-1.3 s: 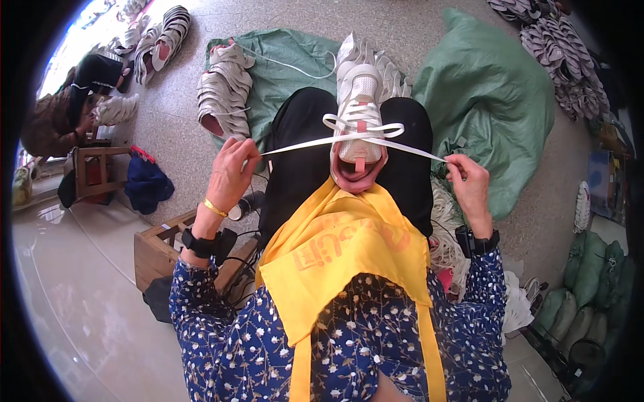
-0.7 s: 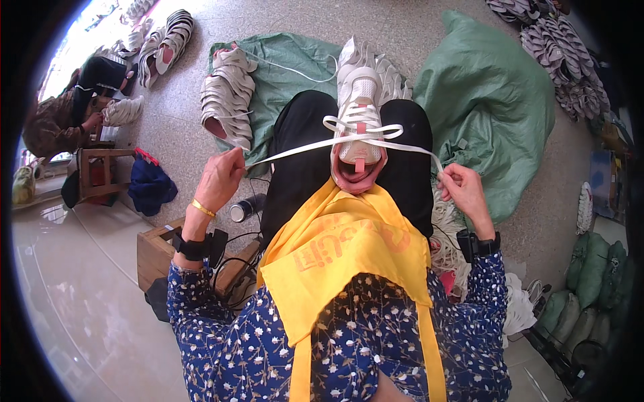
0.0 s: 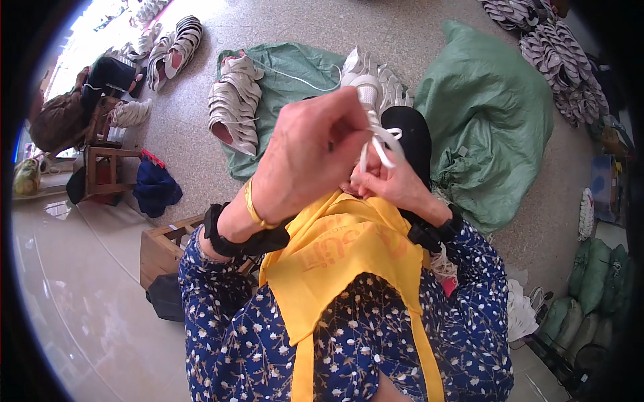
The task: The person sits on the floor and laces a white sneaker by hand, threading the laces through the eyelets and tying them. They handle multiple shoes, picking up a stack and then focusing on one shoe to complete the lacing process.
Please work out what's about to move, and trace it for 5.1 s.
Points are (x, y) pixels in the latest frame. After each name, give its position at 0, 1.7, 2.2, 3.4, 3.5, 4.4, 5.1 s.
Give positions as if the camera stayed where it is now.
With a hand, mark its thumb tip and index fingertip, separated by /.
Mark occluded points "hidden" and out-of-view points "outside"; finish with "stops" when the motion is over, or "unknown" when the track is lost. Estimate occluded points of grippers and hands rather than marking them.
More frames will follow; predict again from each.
stack of white and pink sneaker uppers: (364, 100) (371, 127) (367, 128) (361, 121) (358, 114) (357, 126) (353, 124)
flat white shoelace: (380, 139) (356, 134) (357, 129) (386, 148) (389, 150) (380, 142) (371, 140)
left hand: (355, 135)/(351, 129) (333, 142)/(330, 142) (333, 138)/(331, 134) (370, 159)/(374, 143) (379, 161)/(384, 145) (373, 143)/(358, 141) (368, 137)/(362, 145)
right hand: (356, 175)/(346, 150) (351, 153)/(357, 149) (361, 150)/(367, 149) (471, 181)/(473, 176) (472, 182)/(475, 176) (396, 155)/(398, 154) (386, 146)/(388, 148)

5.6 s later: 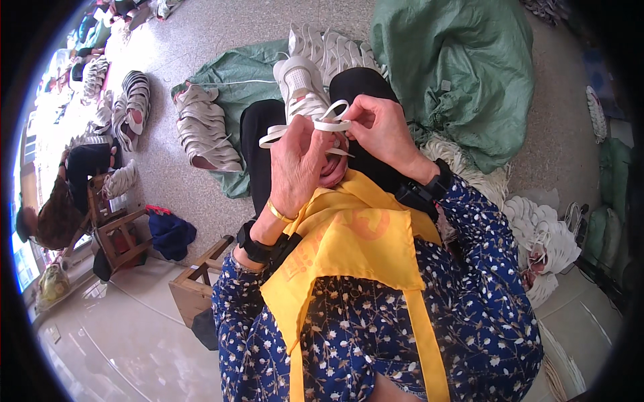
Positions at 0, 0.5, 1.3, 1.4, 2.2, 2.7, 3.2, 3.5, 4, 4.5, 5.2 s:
stack of white and pink sneaker uppers: (308, 109) (308, 108) (308, 109) (308, 112) (312, 115) (307, 117) (290, 127) (306, 117) (287, 111) (257, 57) (299, 21)
flat white shoelace: (327, 124) (326, 122) (320, 116) (318, 121) (311, 121) (278, 124) (248, 117) (273, 125) (233, 97) (189, 57) (245, 12)
left hand: (320, 125)/(318, 129) (325, 140)/(323, 132) (323, 144)/(324, 127) (315, 151)/(314, 136) (325, 182)/(316, 171) (317, 180)/(315, 155) (288, 184)/(277, 163) (321, 180)/(317, 158) (264, 139)/(253, 118) (243, 83)/(227, 77) (237, 61)/(272, 69)
right hand: (345, 119)/(346, 119) (345, 124)/(343, 121) (340, 128)/(344, 120) (341, 127)/(346, 120) (342, 125)/(345, 113) (341, 117)/(345, 114) (347, 145)/(331, 137) (350, 127)/(341, 114) (342, 121)/(337, 112) (295, 58)/(290, 48) outside

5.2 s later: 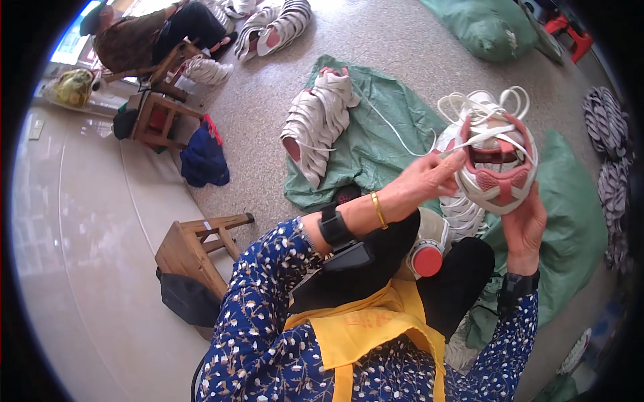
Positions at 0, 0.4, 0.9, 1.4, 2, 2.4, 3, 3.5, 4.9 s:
stack of white and pink sneaker uppers: (493, 156) (472, 145) (426, 107) (456, 141) (453, 139) (447, 133) stops
stack of white and pink sneaker uppers: (310, 131) (310, 131) (310, 131) (310, 131) (310, 131) (310, 131) (304, 136) (306, 133) (296, 174)
flat white shoelace: (485, 119) (491, 111) (440, 125) hidden hidden hidden hidden hidden hidden
left hand: (461, 153)/(459, 172) (442, 134)/(459, 125) (429, 117)/(424, 106) (451, 151)/(441, 143) (459, 152)/(438, 137) (437, 153)/(419, 142) (306, 153)/(288, 161) (312, 137)/(297, 145) (305, 193)/(278, 188)
right hand: (534, 185)/(520, 161) (514, 189)/(493, 161) (480, 220)/(478, 214) (475, 243)/(487, 220) (475, 244)/(486, 219) (479, 244)/(488, 220) (481, 242)/(490, 218) (488, 227)/(490, 210) (352, 162)/(341, 140)

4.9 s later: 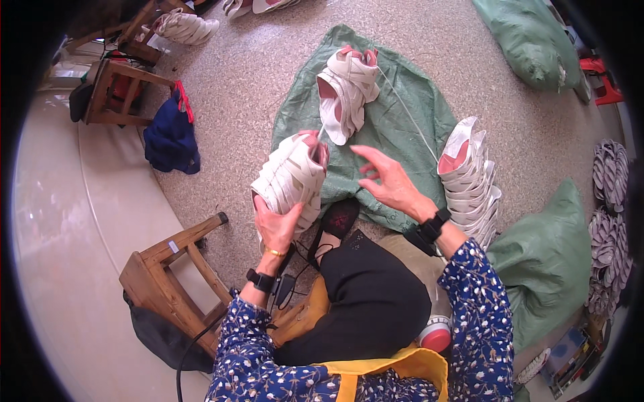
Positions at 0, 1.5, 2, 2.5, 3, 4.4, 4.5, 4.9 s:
stack of white and pink sneaker uppers: (292, 183) (265, 218) (264, 217) (296, 171) (422, 126) (486, 282) (487, 281) (488, 288)
thin white shoelace: (411, 116) (390, 122) (342, 116) (354, 143) stops
left hand: (300, 203)/(269, 193) (263, 231)/(238, 227) (268, 232)/(238, 228) (305, 185)/(269, 185) (433, 167)/(377, 141) (463, 298)/(469, 289) (463, 299)/(470, 290) (461, 303)/(465, 299)
right hand: (363, 181)/(353, 150) (386, 143)/(387, 146) (354, 145)/(348, 126) (473, 186)/(470, 168) (487, 293)/(487, 283) (529, 319)/(539, 286) (527, 316)/(537, 285) (524, 323)/(529, 290)

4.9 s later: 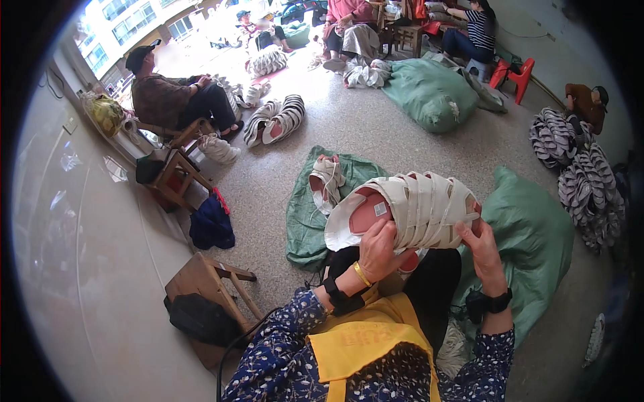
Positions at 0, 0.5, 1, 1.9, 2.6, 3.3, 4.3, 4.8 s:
stack of white and pink sneaker uppers: (406, 212) (412, 214) (414, 220) (416, 228) (413, 225) (446, 228) (417, 250) (414, 252)
left hand: (412, 247)/(398, 228) (415, 237)/(399, 218) (401, 220)/(402, 206) (406, 228)/(406, 209) (416, 230)/(411, 204) (425, 229)/(427, 210) (401, 281)/(409, 271) (405, 282)/(409, 275)
right hand: (458, 223)/(455, 211) (456, 230)/(454, 217) (460, 238)/(458, 214) (454, 251)/(462, 216) (461, 245)/(467, 213) (478, 249)/(487, 217) (416, 280)/(418, 255) (413, 287)/(412, 266)

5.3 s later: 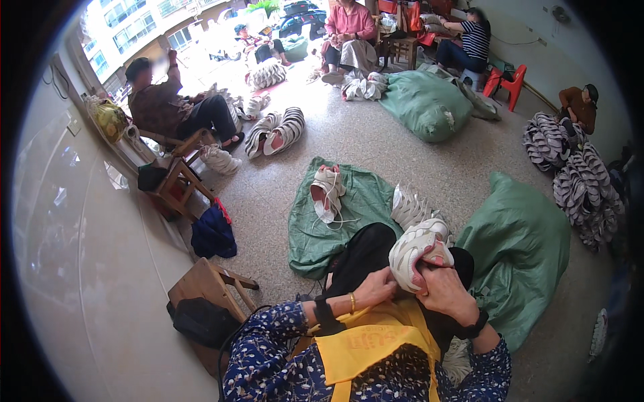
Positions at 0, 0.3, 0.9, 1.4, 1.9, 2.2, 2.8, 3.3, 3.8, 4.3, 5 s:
left hand: (396, 284)/(396, 280) (394, 251)/(389, 251) (395, 255)/(391, 254) (414, 258)/(412, 239) (407, 252)/(404, 243) (400, 255)/(397, 248) (407, 267)/(399, 251) (415, 278)/(415, 253) (424, 272)/(430, 261) (428, 284)/(440, 271) (411, 265)/(412, 252)
right hand: (419, 288)/(418, 270) (418, 289)/(417, 270) (419, 294)/(414, 276) (417, 292)/(412, 276) (421, 295)/(422, 280) (416, 293)/(413, 281) (420, 301)/(420, 286) (443, 289)/(453, 275) (443, 273)/(450, 274) (442, 267)/(450, 274) (434, 274)/(438, 271)

